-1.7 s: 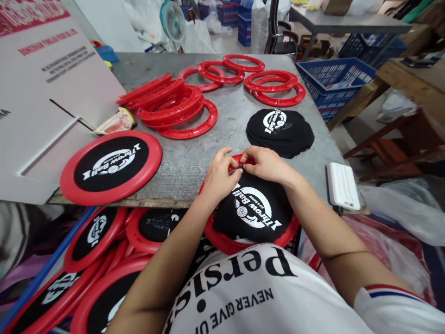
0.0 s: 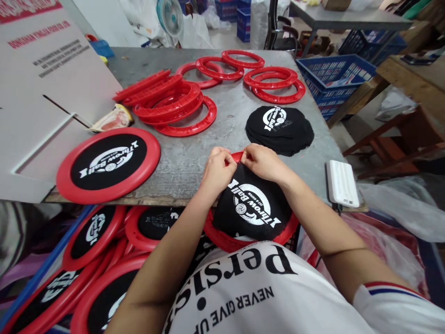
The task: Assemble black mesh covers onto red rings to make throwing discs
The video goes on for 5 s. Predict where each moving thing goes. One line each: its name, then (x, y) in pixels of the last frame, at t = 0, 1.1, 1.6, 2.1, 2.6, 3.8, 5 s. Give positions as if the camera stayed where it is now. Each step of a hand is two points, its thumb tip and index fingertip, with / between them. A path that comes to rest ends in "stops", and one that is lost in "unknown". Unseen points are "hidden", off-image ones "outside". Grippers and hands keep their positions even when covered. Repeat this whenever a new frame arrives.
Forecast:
left hand: (231, 164)/(233, 166) (234, 167)/(235, 164) (232, 180)/(233, 176) (238, 185)/(235, 184) (245, 176)/(241, 178) (233, 165)/(234, 168) (227, 166)/(228, 168)
right hand: (246, 159)/(245, 163) (250, 151)/(244, 155) (253, 151)/(250, 156) (257, 153)/(254, 157) (255, 154)/(252, 156) (246, 160)/(246, 164) (244, 157)/(245, 164)

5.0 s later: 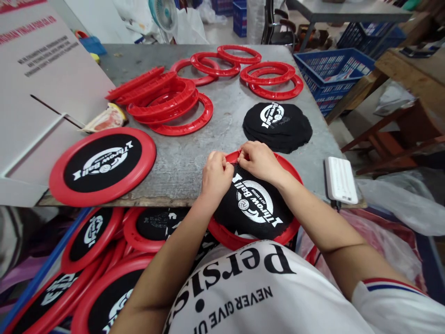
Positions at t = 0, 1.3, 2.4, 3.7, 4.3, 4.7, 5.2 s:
red ring with black mesh cover: (254, 200) (255, 199) (258, 199) (260, 200) (262, 198) (246, 196) (242, 199)
left hand: (224, 165)/(225, 167) (234, 178)/(233, 176) (232, 169)/(231, 172) (228, 168)/(227, 171) (236, 186)/(233, 184) (228, 175)/(230, 163) (228, 174)/(228, 169)
right hand: (241, 156)/(242, 162) (245, 158)/(243, 159) (245, 159)/(243, 158) (242, 160)/(243, 165) (251, 159)/(251, 161) (251, 158)/(249, 153) (251, 161)/(249, 156)

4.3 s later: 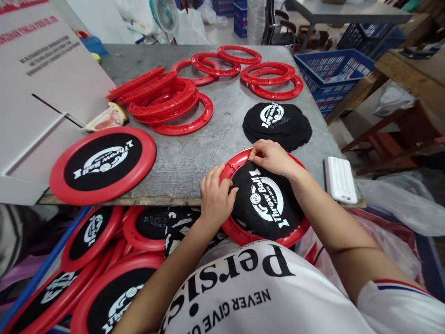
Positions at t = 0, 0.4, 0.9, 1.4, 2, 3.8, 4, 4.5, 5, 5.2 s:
red ring with black mesh cover: (262, 198) (246, 196) (242, 199) (240, 199) (241, 199) (239, 208) (237, 208) (228, 210) stops
left hand: (236, 185)/(233, 184) (228, 174)/(231, 163) (228, 174)/(228, 169) (229, 162)/(230, 164) (230, 160)/(231, 162) (222, 160)/(228, 160) (218, 161)/(223, 161) (207, 165)/(210, 163) stops
right hand: (251, 158)/(252, 160) (251, 158)/(250, 152) (251, 161)/(249, 156) (249, 162)/(247, 156) (239, 157)/(241, 161) unknown

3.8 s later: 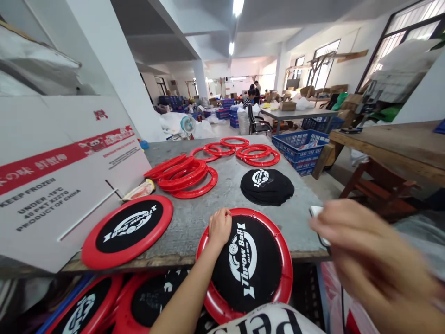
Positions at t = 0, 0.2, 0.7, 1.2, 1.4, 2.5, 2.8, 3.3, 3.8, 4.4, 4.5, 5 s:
red ring with black mesh cover: (244, 263) (242, 265) (234, 269) (235, 270) (236, 269) (235, 264) (234, 259) (234, 251) (228, 253) stops
left hand: (226, 215)/(231, 215) (223, 217)/(227, 216) (214, 221)/(216, 219) (215, 221)/(217, 220) (215, 221)/(217, 219) (220, 227)/(220, 216) (218, 224)/(217, 214) (217, 217)/(215, 208) (207, 220)/(204, 220) (207, 227)/(202, 230) (204, 228)/(201, 231) (210, 235)/(208, 233)

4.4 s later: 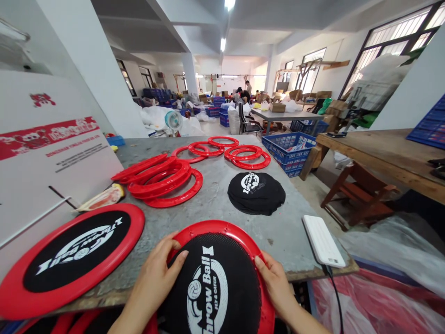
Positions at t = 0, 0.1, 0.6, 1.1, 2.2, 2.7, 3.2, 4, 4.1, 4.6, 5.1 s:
red ring with black mesh cover: (211, 288) (211, 287) (212, 288) (203, 288) (210, 316) (215, 319) (218, 319) (225, 313) (227, 314) (231, 312) (231, 314)
left hand: (184, 249)/(178, 253) (180, 252)/(177, 254) (188, 259)/(187, 255) (183, 252)/(172, 257) (200, 254)/(198, 259) (202, 255)/(203, 261) (204, 245)/(205, 252) (200, 258)/(207, 244) (201, 261)/(208, 244) (215, 246)/(219, 247) (214, 243)/(215, 249)
right hand: (255, 256)/(246, 258) (255, 257)/(247, 257) (256, 257)/(247, 256) (248, 261)/(238, 258) (234, 240)/(229, 240) (216, 248)/(214, 250) (217, 242)/(220, 247) (228, 236)/(225, 239) (228, 236)/(226, 239) (228, 241)/(229, 242) (230, 240)/(229, 243)

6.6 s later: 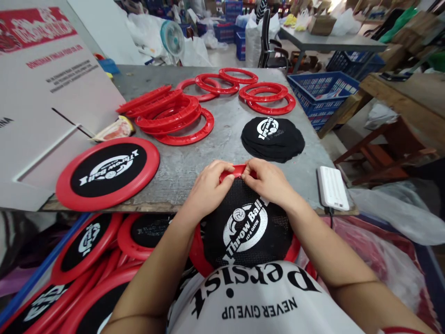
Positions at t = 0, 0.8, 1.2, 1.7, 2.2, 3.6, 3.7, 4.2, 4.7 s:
red ring with black mesh cover: (245, 225) (245, 223) (245, 223) (246, 223) (248, 223) (259, 216) (255, 213) (237, 218) (236, 220)
left hand: (227, 175)/(234, 174) (226, 180)/(228, 182) (225, 179)/(226, 183) (224, 179)/(226, 183) (225, 180)/(227, 184) (221, 198)/(231, 190) (218, 191)/(231, 181) (225, 186)/(230, 179) (225, 192)/(221, 193)
right hand: (246, 175)/(248, 178) (243, 171)/(239, 172) (237, 176)/(239, 180) (238, 176)/(241, 180) (239, 179)/(244, 184) (260, 173)/(259, 169) (260, 169)/(261, 167) (255, 176)/(259, 175) (255, 178)/(260, 177)

